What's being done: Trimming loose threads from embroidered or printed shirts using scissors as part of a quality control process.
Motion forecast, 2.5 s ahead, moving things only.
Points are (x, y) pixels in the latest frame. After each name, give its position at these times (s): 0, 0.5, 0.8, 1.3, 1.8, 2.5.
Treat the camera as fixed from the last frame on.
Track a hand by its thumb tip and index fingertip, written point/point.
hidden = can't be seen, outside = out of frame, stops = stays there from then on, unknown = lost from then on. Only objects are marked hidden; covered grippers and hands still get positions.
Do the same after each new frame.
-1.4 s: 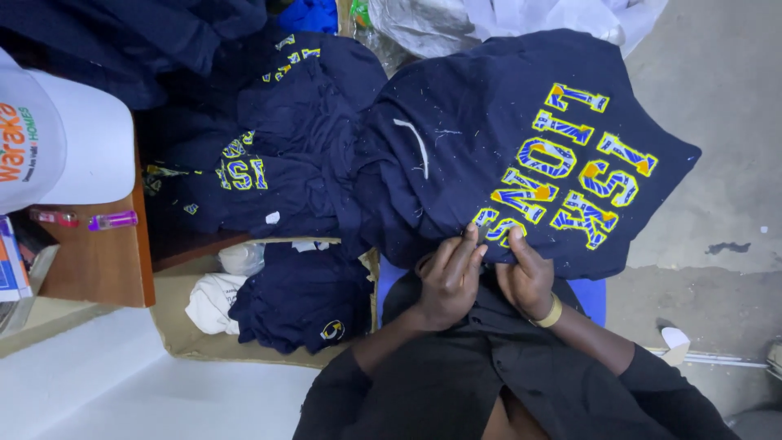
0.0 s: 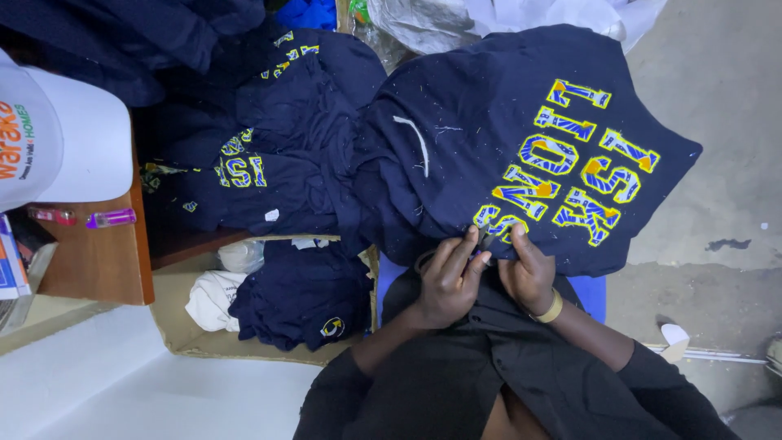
left hand: (488, 252)/(476, 228) (479, 241)/(476, 216) (464, 226)/(470, 199) (471, 234)/(481, 210) stops

